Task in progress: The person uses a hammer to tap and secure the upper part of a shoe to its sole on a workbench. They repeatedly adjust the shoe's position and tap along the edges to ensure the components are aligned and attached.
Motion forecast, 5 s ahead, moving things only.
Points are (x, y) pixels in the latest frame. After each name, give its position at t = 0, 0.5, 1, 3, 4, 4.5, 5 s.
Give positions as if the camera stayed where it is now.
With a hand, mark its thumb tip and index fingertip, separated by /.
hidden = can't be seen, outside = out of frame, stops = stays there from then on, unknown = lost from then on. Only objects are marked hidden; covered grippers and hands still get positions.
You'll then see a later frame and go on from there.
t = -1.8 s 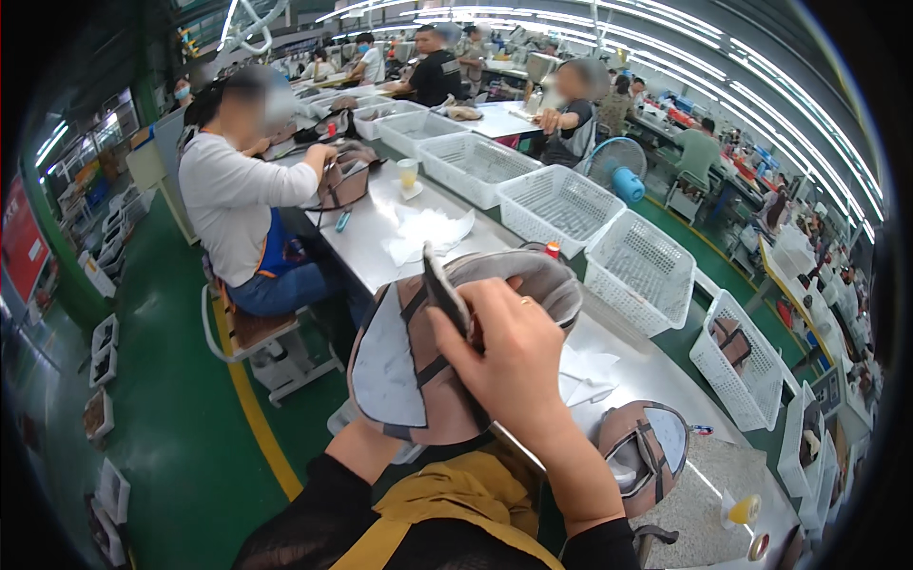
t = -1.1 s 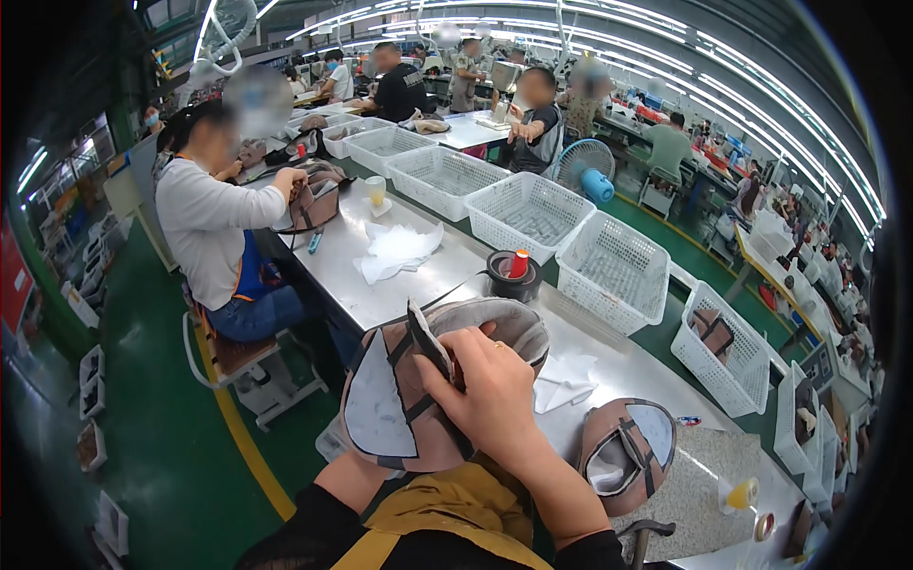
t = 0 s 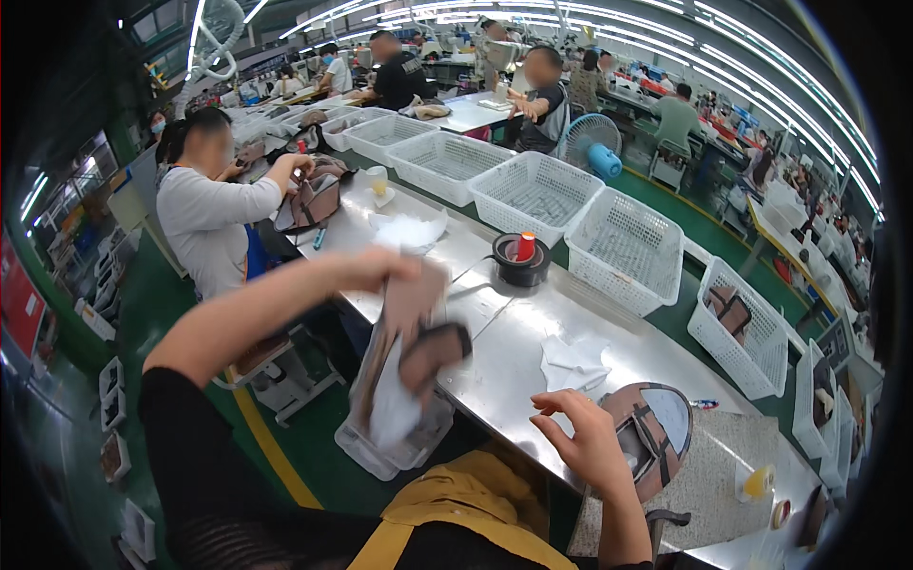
brown boot upper with black straps: (407, 356) (442, 157) (442, 157) hidden hidden hidden hidden
brown boot upper with black straps: (646, 435) (646, 435) (646, 435) (616, 415) (634, 471) (626, 488) (629, 525)
left hand: (416, 269)/(422, 276) (455, 313)/(456, 297) (456, 463)/(473, 443) (573, 350)/(598, 354) (589, 395)/(604, 398) (594, 413)/(615, 423) (617, 432)/(623, 453)
right hand: (537, 421)/(540, 404) (559, 449)/(561, 434) (550, 458)/(551, 444) (622, 453)/(636, 430) (695, 512)/(692, 507) (610, 546)/(613, 540) (674, 517)/(677, 504)

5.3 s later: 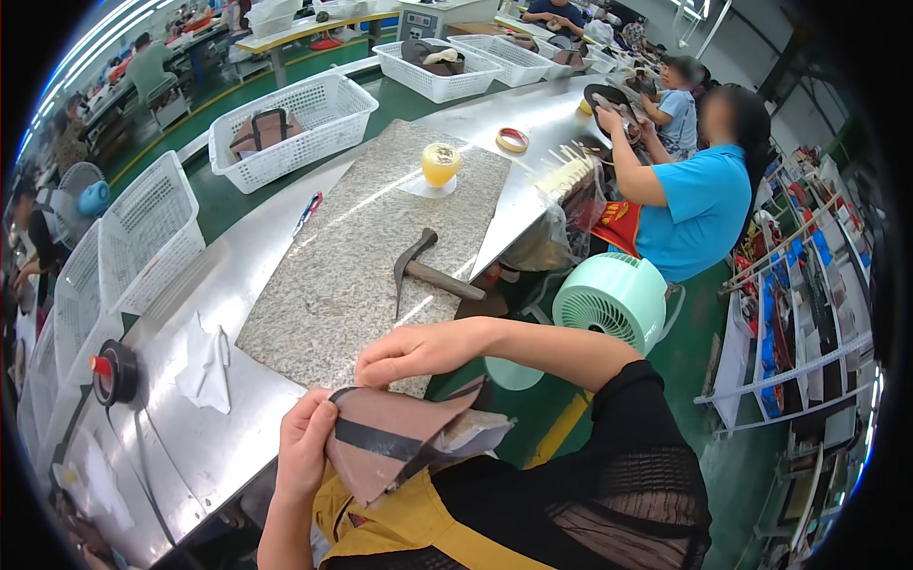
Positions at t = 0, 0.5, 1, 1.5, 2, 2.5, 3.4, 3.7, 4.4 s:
brown boot upper with black straps: (402, 435) (474, 438) (462, 444) (392, 441) (442, 418) (435, 430) (437, 414) (441, 409) (443, 408)
left hand: (325, 399)/(342, 404) (420, 419)/(423, 423) (458, 435)/(451, 427) (405, 418)/(385, 410) (426, 408)/(405, 394) (421, 413)/(411, 408) (436, 386)/(425, 380) stops
right hand: (365, 380)/(374, 396) (453, 397)/(470, 396) (481, 394)/(485, 404) (449, 396)/(449, 383) (447, 392)/(445, 378) (448, 404)/(443, 394) (436, 388)/(440, 375) (443, 379)/(446, 370) (440, 378)/(440, 367)

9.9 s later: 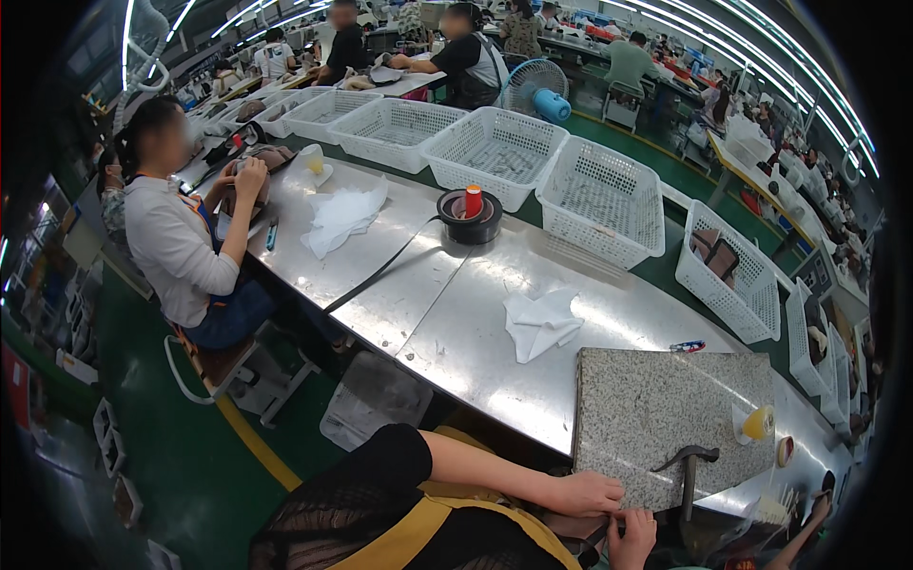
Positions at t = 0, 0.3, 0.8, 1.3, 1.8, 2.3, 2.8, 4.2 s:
brown boot upper with black straps: (578, 533) (577, 532) (577, 532) (577, 531) (580, 529) (595, 526) stops

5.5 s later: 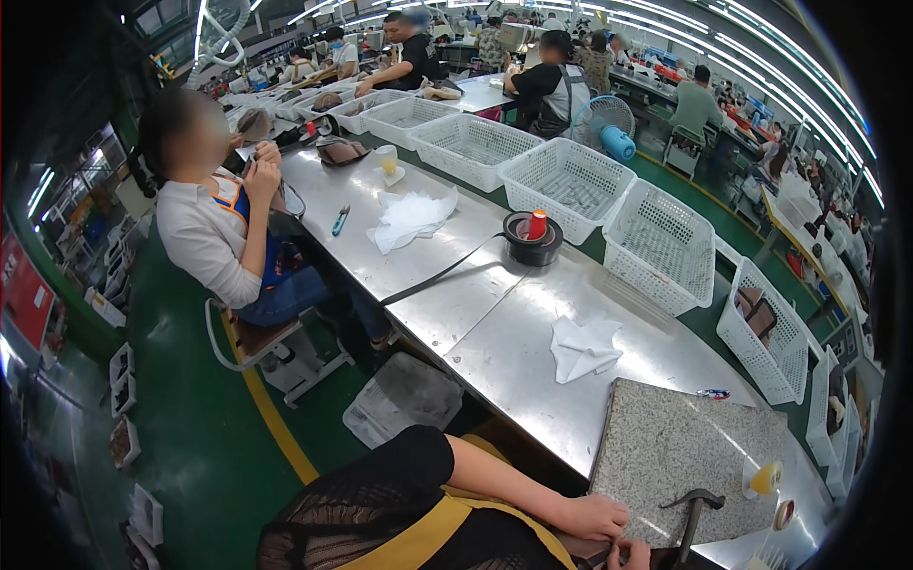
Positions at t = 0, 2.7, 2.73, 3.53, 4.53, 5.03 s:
cobbler's hammer: (693, 513) (695, 505) (693, 504) (678, 556) (628, 569) (616, 566)
right hand: (614, 549)/(622, 542) (668, 538)/(687, 532) (667, 534)/(688, 529) (666, 561)/(653, 561) outside/(621, 562) outside/(612, 561)

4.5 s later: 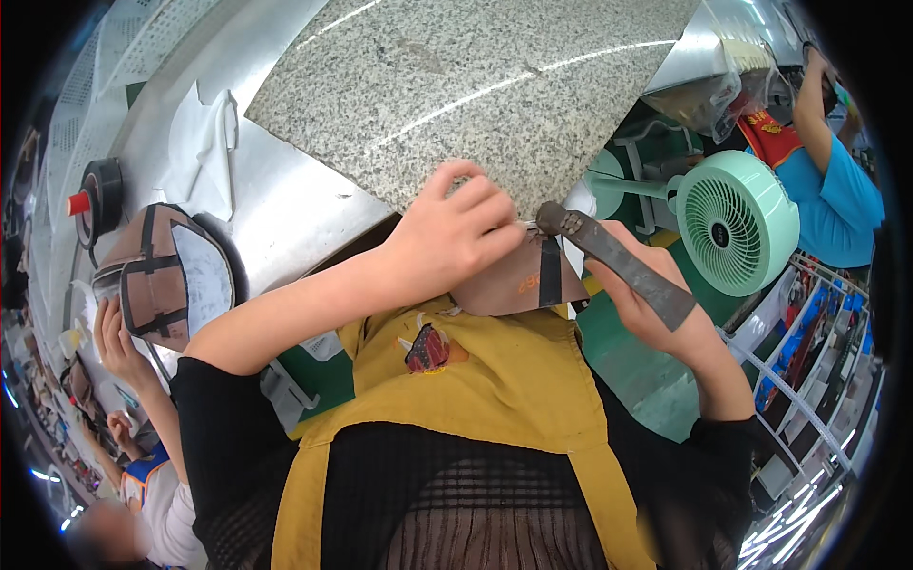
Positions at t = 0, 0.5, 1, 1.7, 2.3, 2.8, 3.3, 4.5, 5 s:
brown boot upper with black straps: (521, 276) (517, 275) (514, 280) (506, 280) (512, 276) (495, 280) (492, 281) (514, 277) (518, 279)
cobbler's hammer: (606, 254) (585, 267) (588, 267) (573, 264) (579, 266) (544, 272) (547, 267) (586, 254) (599, 258)
left hand: (492, 238)/(509, 227) (486, 236)/(508, 226) (475, 243)/(495, 231) (459, 241)/(484, 233) (452, 247)/(471, 240) (441, 249)/(459, 243) (441, 245)/(450, 240) (465, 241)/(475, 232) (458, 248)/(474, 244)
right hand: (599, 281)/(586, 233) (578, 288)/(571, 242) (578, 274)/(566, 238) (566, 276)/(550, 239) (559, 287)/(541, 237) (543, 274)/(529, 243) (537, 279)/(518, 240) (567, 273)/(555, 241) (562, 296)/(546, 245)

